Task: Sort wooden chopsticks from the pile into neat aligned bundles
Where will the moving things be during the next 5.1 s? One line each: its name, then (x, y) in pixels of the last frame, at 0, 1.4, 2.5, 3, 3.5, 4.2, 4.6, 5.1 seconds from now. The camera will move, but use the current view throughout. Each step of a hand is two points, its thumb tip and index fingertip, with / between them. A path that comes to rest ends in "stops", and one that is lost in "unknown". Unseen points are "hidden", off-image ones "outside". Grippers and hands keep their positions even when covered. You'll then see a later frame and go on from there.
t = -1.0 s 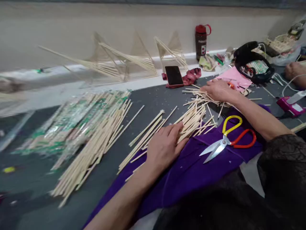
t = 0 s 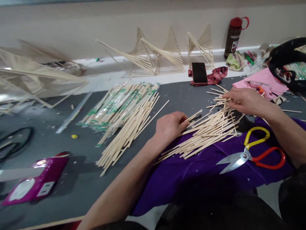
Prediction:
single wooden chopstick: (187, 120) (204, 112) (208, 117) (208, 117) (187, 111) (187, 110) (202, 105) (208, 107)
left hand: (186, 122)/(186, 122) (205, 116)/(205, 120) (207, 121)/(208, 123) (209, 124)/(207, 126) (194, 113)/(190, 111) (194, 113)/(194, 113) (213, 111)/(210, 111) (218, 113)/(214, 115)
right hand: (228, 103)/(222, 100) (219, 107)/(223, 111) (223, 108)/(218, 109) (225, 109)/(227, 115) (222, 111)/(224, 114) (221, 107)/(221, 110) (220, 102)/(216, 102) (226, 103)/(221, 102)

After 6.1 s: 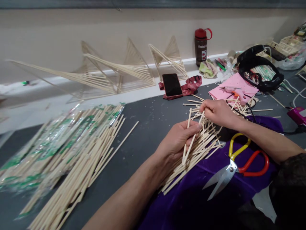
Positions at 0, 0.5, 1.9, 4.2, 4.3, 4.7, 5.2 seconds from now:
single wooden chopstick: (187, 132) (186, 129) (185, 130) hidden (63, 159) (169, 131) (185, 115)
single wooden chopstick: (194, 137) (193, 134) (193, 136) (192, 95) (189, 97) (143, 126) (167, 106)
right hand: (205, 111)/(200, 113) (206, 109)/(201, 106) (206, 110)/(203, 109) (197, 118)/(203, 125) (200, 120)/(208, 126) (195, 137)/(202, 145) (205, 131)/(209, 134)

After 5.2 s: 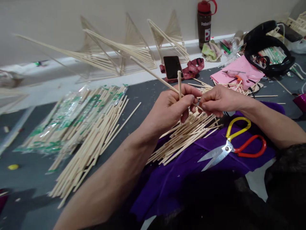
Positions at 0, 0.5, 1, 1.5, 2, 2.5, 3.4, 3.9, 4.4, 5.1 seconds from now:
bundle of wooden chopsticks: (187, 134) (187, 134) (188, 125) (185, 113) (162, 110) (134, 117) (179, 108) (184, 108) (176, 111) (174, 97)
single wooden chopstick: (180, 91) (151, 99) hidden hidden hidden hidden hidden hidden hidden hidden
left hand: (195, 99)/(200, 98) (168, 105)/(179, 104) (183, 136)/(185, 118) (182, 123)/(183, 112) (154, 113)/(165, 106) (141, 129)/(140, 129) (188, 116)/(189, 114) (194, 110)/(195, 112) (187, 119)/(188, 118) (198, 103)/(193, 91)
right hand: (201, 110)/(205, 113) (204, 99)/(205, 104) (201, 101)/(207, 107) (203, 92)/(207, 100) (206, 89)/(208, 95) (203, 101)/(206, 106) (204, 86)/(206, 92) (207, 85)/(216, 92) (198, 104)/(193, 101) (191, 121)/(198, 125)

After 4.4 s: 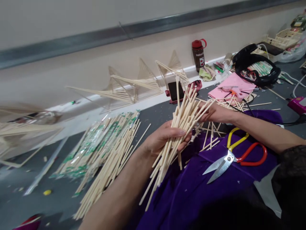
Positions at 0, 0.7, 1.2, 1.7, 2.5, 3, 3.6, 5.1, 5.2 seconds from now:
bundle of wooden chopsticks: (178, 131) (183, 117) (81, 116) (122, 147) (113, 155) stops
single wooden chopstick: hidden hidden (145, 158) (145, 158) (154, 151) (147, 152) (147, 135) (79, 172) (75, 175)
left hand: (188, 135)/(190, 134) (197, 120)/(192, 111) (110, 123)/(96, 121) (132, 148)/(123, 137) (153, 151)/(157, 148) (149, 156)/(156, 156) (146, 139)/(151, 139) unknown
right hand: (197, 121)/(193, 118) (193, 136)/(200, 138) (196, 132)/(200, 135) (196, 132)/(200, 135) (175, 143)/(179, 140) (175, 128)/(172, 132) (183, 106)/(180, 110) (158, 136)/(160, 136) (159, 136)/(162, 136)

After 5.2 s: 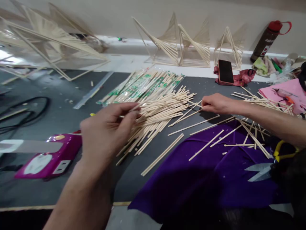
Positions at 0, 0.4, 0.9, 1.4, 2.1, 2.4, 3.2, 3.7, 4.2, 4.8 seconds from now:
single wooden chopstick: (194, 103) (202, 116) (222, 120) (232, 120) (234, 121) (238, 123) (232, 130) (224, 133) (216, 135) (215, 136)
left hand: (139, 113)/(142, 108) (191, 115)/(199, 108) (217, 119)/(218, 121) (225, 122)/(230, 122) (235, 122)/(231, 127) (242, 124)/(235, 131) (253, 122)/(249, 128) (238, 123)/(230, 131) (229, 124)/(222, 132) (227, 128)/(218, 134)
right hand: (204, 110)/(205, 111) (214, 123)/(218, 123) (237, 124)/(238, 130) (242, 126)/(241, 128) (247, 117)/(244, 117) (246, 116)/(242, 117) (249, 112)/(243, 115) (287, 76)/(283, 75) unknown

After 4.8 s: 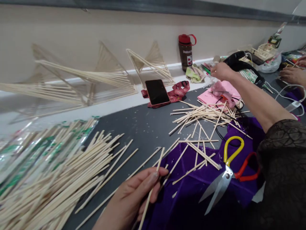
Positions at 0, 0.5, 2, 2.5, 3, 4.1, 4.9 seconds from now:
single wooden chopstick: (152, 188) (151, 191) (154, 176) (173, 160) hidden hidden hidden
pink hot glue gun: (226, 96) (226, 96) (227, 96) (233, 88) (248, 63) (231, 87) (227, 97)
left hand: (163, 169)/(163, 175) (165, 172)/(167, 175) (162, 155)/(165, 162) (183, 154)/(180, 155) (206, 125)/(200, 120) (203, 131)/(206, 124) (183, 153)/(185, 141)
right hand: (211, 72)/(211, 74) (197, 86)/(199, 90) (229, 103)/(233, 96) (245, 86)/(241, 89) (266, 65)/(265, 69) (244, 88)/(237, 85) (229, 112)/(224, 100)

